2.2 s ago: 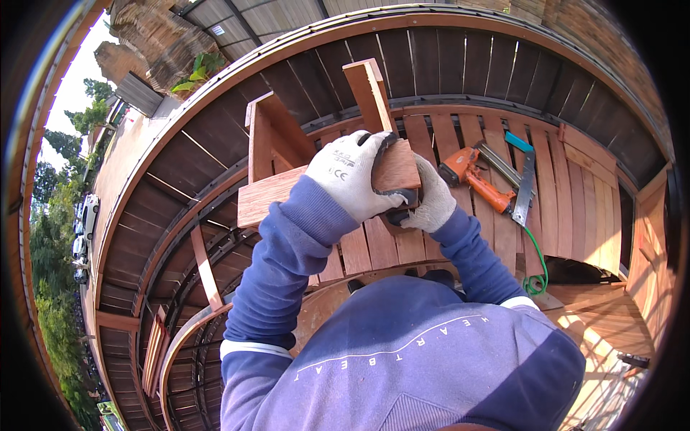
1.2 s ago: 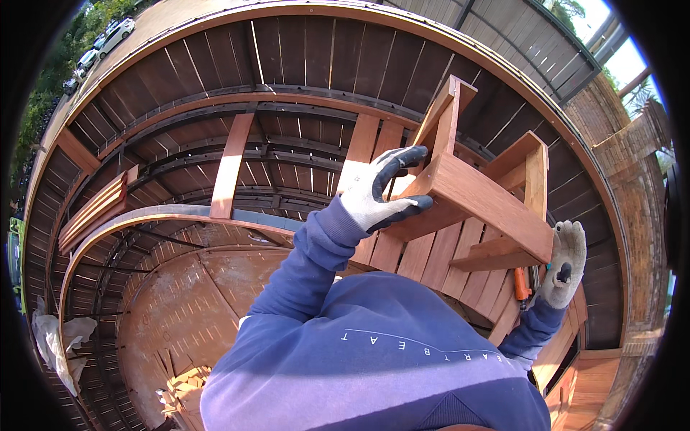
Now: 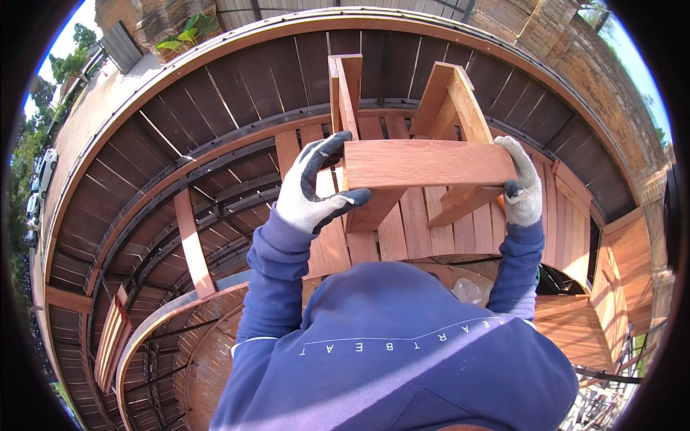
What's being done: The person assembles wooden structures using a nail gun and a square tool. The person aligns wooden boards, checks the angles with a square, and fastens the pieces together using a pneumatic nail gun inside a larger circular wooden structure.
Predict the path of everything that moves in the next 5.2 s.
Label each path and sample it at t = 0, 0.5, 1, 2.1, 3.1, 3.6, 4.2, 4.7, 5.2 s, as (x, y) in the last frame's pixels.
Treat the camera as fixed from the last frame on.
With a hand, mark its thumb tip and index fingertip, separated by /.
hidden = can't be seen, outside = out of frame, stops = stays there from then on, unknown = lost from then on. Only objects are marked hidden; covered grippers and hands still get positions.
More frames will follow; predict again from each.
left hand: (366, 197)/(345, 135) (356, 195)/(334, 137) (353, 197)/(331, 136) (351, 196)/(333, 136) (359, 197)/(338, 138) (276, 176)/(278, 164) (251, 184)/(240, 165) (356, 202)/(353, 121) (452, 274)/(446, 175)
right hand: (510, 187)/(506, 142) (498, 193)/(503, 143) (494, 189)/(503, 145) (503, 195)/(502, 144) (512, 188)/(509, 152) (495, 197)/(494, 176) (461, 229)/(462, 210) (553, 225)/(557, 215) (521, 218)/(536, 206)

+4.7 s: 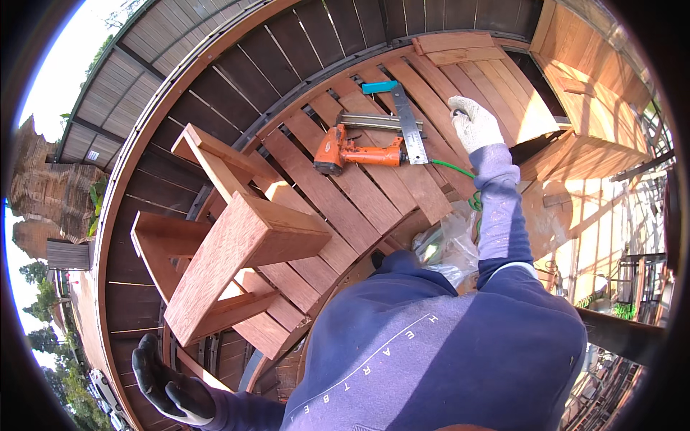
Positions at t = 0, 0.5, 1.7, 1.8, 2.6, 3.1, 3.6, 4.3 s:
short reddish wooden board: (216, 264) (213, 262) (214, 241) (210, 243) (113, 342) (219, 286) (216, 274) (215, 275)
short reddish wooden board: hidden hidden hidden hidden (429, 98) (213, 275) stops
metal square with teal handle: (404, 116) (403, 106) (418, 95) stops
left hand: (162, 391)/(134, 352) (214, 407)/(171, 345) (215, 296)/(172, 253) (214, 298)/(168, 258) (153, 391)/(117, 326) (224, 346)/(214, 304) (230, 337)/(221, 315) (230, 336)/(225, 313)
right hand: (456, 118)/(453, 102) (411, 147)/(421, 114) (430, 158)/(438, 131) (429, 157)/(441, 132) (445, 121)/(452, 63) (246, 278)/(180, 221) (249, 277)/(175, 230) (245, 282)/(177, 228)

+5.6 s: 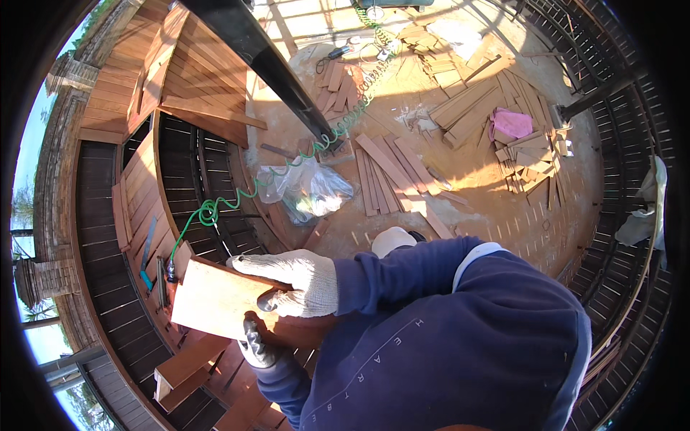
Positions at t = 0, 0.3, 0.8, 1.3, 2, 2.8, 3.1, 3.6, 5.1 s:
short reddish wooden board: (253, 323) (281, 241) (318, 191) (253, 362) outside outside outside (174, 426) hidden
short reddish wooden board: (237, 298) (277, 212) (313, 167) (262, 231) (169, 379) (219, 416) (204, 403) stops
wooden leg frame: (246, 409) (246, 409) (246, 409) (246, 409) (246, 409) (246, 409) (246, 409) (246, 409) (272, 409)
left hand: (255, 323)/(248, 311) (309, 254)/(307, 233) (371, 215)/(351, 195) (292, 372)/(255, 340) outside outside outside (183, 424)/outside (271, 399)/(271, 406)
right hand: (268, 301)/(241, 262) (333, 229)/(317, 171) (401, 231)/(387, 143) (278, 301)/(249, 289) (156, 394)/(150, 418) (187, 414)/outside (152, 423)/outside (150, 393)/(129, 411) (179, 301)/(160, 301)

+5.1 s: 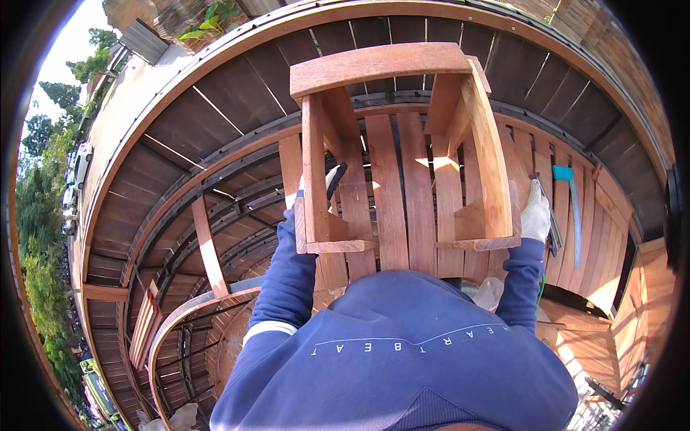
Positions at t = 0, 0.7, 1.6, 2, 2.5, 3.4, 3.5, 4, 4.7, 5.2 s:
short reddish wooden board: (379, 62) (379, 62) (461, 14) (485, 45) (511, 62) (442, 44) (430, 51) (434, 55) (349, 58) (317, 80)
wooden leg frame: (323, 172) (333, 175) (328, 159) (268, 166) (254, 184) (265, 184) (261, 187) (258, 190) (259, 189) (267, 200)
wooden leg frame: (480, 156) (480, 156) (480, 156) (477, 151) (479, 150) (408, 161) (391, 166) (390, 171) (385, 182) (385, 182)
left hand: (336, 172)/(328, 154) (291, 204)/(305, 182) (325, 129)/(324, 119) (244, 132)/(261, 125) (235, 157)/(247, 151) (243, 158)/(258, 147) (240, 161)/(261, 154) (230, 182)/(249, 160) (243, 174)/(254, 152) (250, 176)/(262, 157)
right hand: (515, 203)/(537, 180) (524, 186)/(535, 151) (466, 63)/(479, 31) (486, 110)/(496, 84) (490, 119)/(486, 98) (413, 117)/(413, 98) (401, 126)/(402, 98) (404, 125)/(415, 98) (376, 101)/(354, 41) (341, 96)/(311, 56)

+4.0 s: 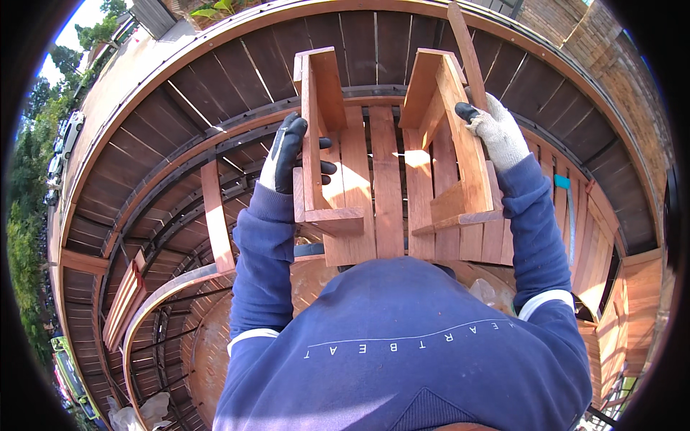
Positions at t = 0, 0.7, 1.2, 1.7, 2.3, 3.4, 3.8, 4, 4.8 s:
short reddish wooden board: (470, 62) (400, 47) (357, 59) (374, 58) (376, 59) (408, 53) (403, 58) (395, 59) (393, 58)
wooden leg frame: (317, 142) (318, 141) (321, 156) stops
wooden leg frame: (455, 142) (455, 149) (455, 149) (455, 149) (455, 149) (455, 149) (429, 139) (446, 133) (442, 134)
left hand: (292, 126)/(304, 114) (307, 121)/(310, 108) (309, 127)/(315, 116) (278, 79)/(279, 67) (292, 77)/(293, 65) (410, 66)/(421, 12) (404, 81)/(430, 37) (400, 75)/(422, 41) (403, 73)/(422, 40)
right hand: (463, 109)/(467, 92) (450, 83)/(442, 31) (409, 74)/(387, 34) (471, 64)/(460, 50) (467, 84)/(454, 59) (452, 135)/(459, 100) (430, 151)/(427, 125) (443, 144)/(438, 111) (444, 152)/(435, 107)

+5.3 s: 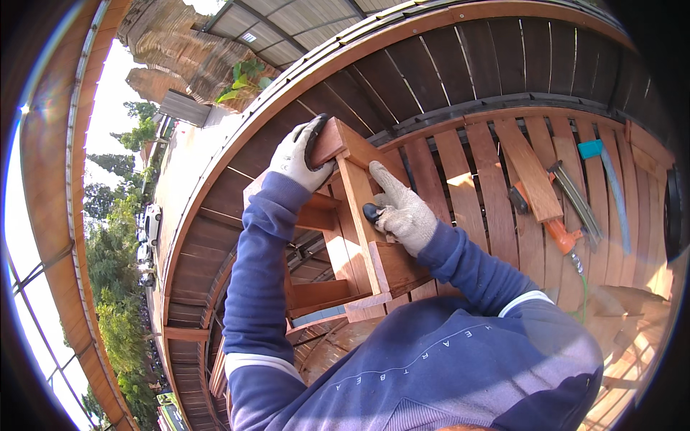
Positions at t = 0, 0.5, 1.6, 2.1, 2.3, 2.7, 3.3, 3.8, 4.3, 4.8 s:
short reddish wooden board: (313, 151) (300, 162) (303, 154) (303, 154) (304, 154) (302, 158) (312, 154) (303, 153) (273, 222) (325, 283)
wooden leg frame: (364, 213) (374, 219) (384, 219) stops
left hand: (330, 160)/(323, 118) (341, 163)/(325, 111) (272, 225)/(267, 206) (284, 212)/(270, 177) (284, 207)/(270, 167) (272, 199)/(269, 166) (269, 204)/(262, 174) (264, 201)/(255, 172) (224, 282)/(203, 238) (280, 324)/(258, 280)
right hand: (381, 216)/(375, 168) (391, 201)/(387, 165) (493, 132)/(492, 71) (466, 223)/(492, 136) (339, 239)/(322, 142) (395, 152)/(350, 94) (378, 136)/(350, 96) (363, 132)/(343, 91) (337, 265)/(337, 114) (394, 326)/(405, 203)

